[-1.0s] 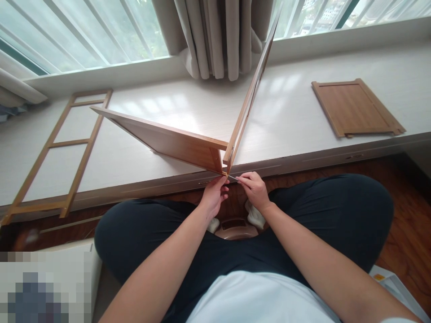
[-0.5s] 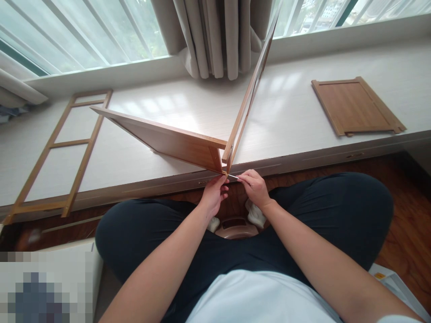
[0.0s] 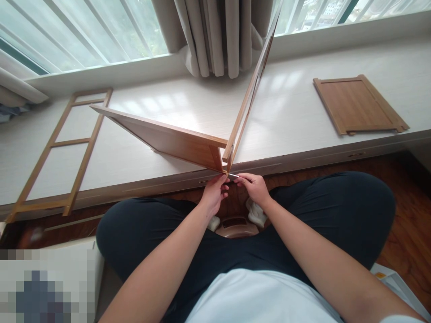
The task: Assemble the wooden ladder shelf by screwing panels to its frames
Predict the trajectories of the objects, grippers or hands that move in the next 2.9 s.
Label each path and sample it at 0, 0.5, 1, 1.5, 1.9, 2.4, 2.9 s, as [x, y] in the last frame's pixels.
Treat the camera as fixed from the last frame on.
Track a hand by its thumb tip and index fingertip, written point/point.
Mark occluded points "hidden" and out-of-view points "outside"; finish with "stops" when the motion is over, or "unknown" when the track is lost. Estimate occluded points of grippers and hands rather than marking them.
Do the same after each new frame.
wooden ladder side frame: [250, 98] [250, 98] [250, 98] [250, 98] [250, 99] [249, 100] [234, 109]
wooden shelf panel: [171, 142] [171, 142] [171, 142] [171, 141] [171, 141] [171, 141] [158, 144]
small metal hex key: [234, 176] [234, 176] [233, 177] [232, 175] [233, 175] [237, 172] [242, 171]
left hand: [229, 175]/[227, 177] [230, 174]/[227, 177] [230, 174]/[226, 177] [230, 175]/[227, 177] [229, 175]/[226, 176] [229, 175]/[226, 176] [213, 176]/[211, 179]
right hand: [238, 178]/[234, 178] [239, 177]/[234, 176] [239, 177]/[235, 180] [238, 178]/[234, 178] [238, 178]/[234, 180] [241, 173]/[237, 176] [245, 170]/[240, 170]

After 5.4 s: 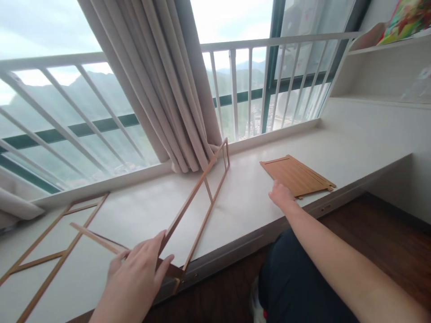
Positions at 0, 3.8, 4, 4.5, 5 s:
wooden ladder side frame: [201, 203] hidden [181, 220] stops
wooden shelf panel: [111, 246] [81, 242] stops
wooden shelf panel: [296, 176] [160, 197] [156, 198] stops
left hand: [165, 252]/[164, 238] [182, 234]/[178, 216] stops

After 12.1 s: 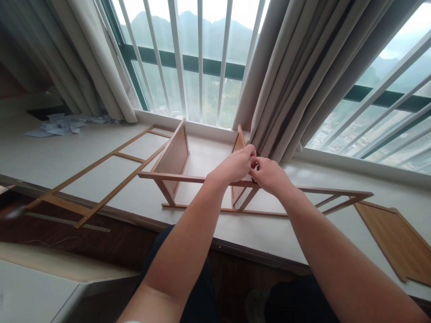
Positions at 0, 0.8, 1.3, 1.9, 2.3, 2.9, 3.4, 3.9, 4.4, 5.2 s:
wooden ladder side frame: [256, 197] [257, 197] [261, 195] [261, 195] [264, 197] [264, 194] stops
wooden shelf panel: [240, 169] [242, 168] [247, 169] [248, 171] [249, 172] [251, 170] [251, 168] [253, 167] stops
small metal screw: hidden [269, 165] [257, 188] [258, 188] [256, 189] [257, 187] stops
left hand: [253, 158]/[253, 162] [250, 167]/[259, 174] [252, 171]/[255, 178] [255, 171]/[256, 180] [255, 173]/[257, 181] [256, 178]/[258, 181] [261, 181]/[259, 181] [261, 181]/[260, 184] [261, 181]/[261, 183] [262, 185]/[267, 185]
right hand: [246, 167]/[251, 173] [273, 169]/[270, 175] [261, 194]/[258, 200] [260, 193]/[257, 199] [259, 192]/[256, 199] [260, 189]/[258, 197] [261, 187]/[258, 195] [261, 189]/[259, 187] stops

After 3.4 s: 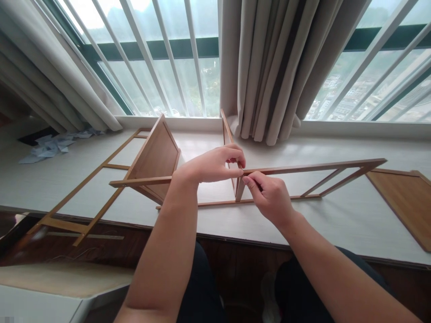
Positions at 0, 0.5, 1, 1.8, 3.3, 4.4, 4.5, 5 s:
left hand: [244, 173]/[244, 172] [244, 172]/[245, 175] [244, 172]/[245, 174] [245, 176]/[253, 175] [247, 180]/[255, 171] stops
right hand: [246, 179]/[246, 187] [247, 181]/[245, 178] [246, 183]/[246, 178] [246, 181]/[244, 182] [258, 198]/[252, 199] [255, 201]/[254, 207] stops

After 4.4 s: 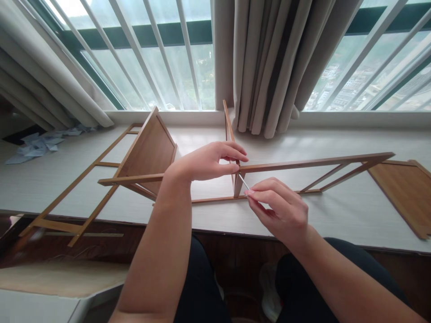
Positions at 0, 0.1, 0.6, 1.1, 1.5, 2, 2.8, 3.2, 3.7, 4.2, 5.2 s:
right hand: [251, 196]/[250, 203] [252, 196]/[250, 203] [251, 194]/[250, 202] [245, 193]/[245, 200] [240, 192]/[245, 194] [240, 193]/[243, 197] [243, 196]/[242, 202] [245, 193]/[244, 200] [243, 192]/[244, 202] [244, 191]/[244, 202] [240, 193]/[244, 202]

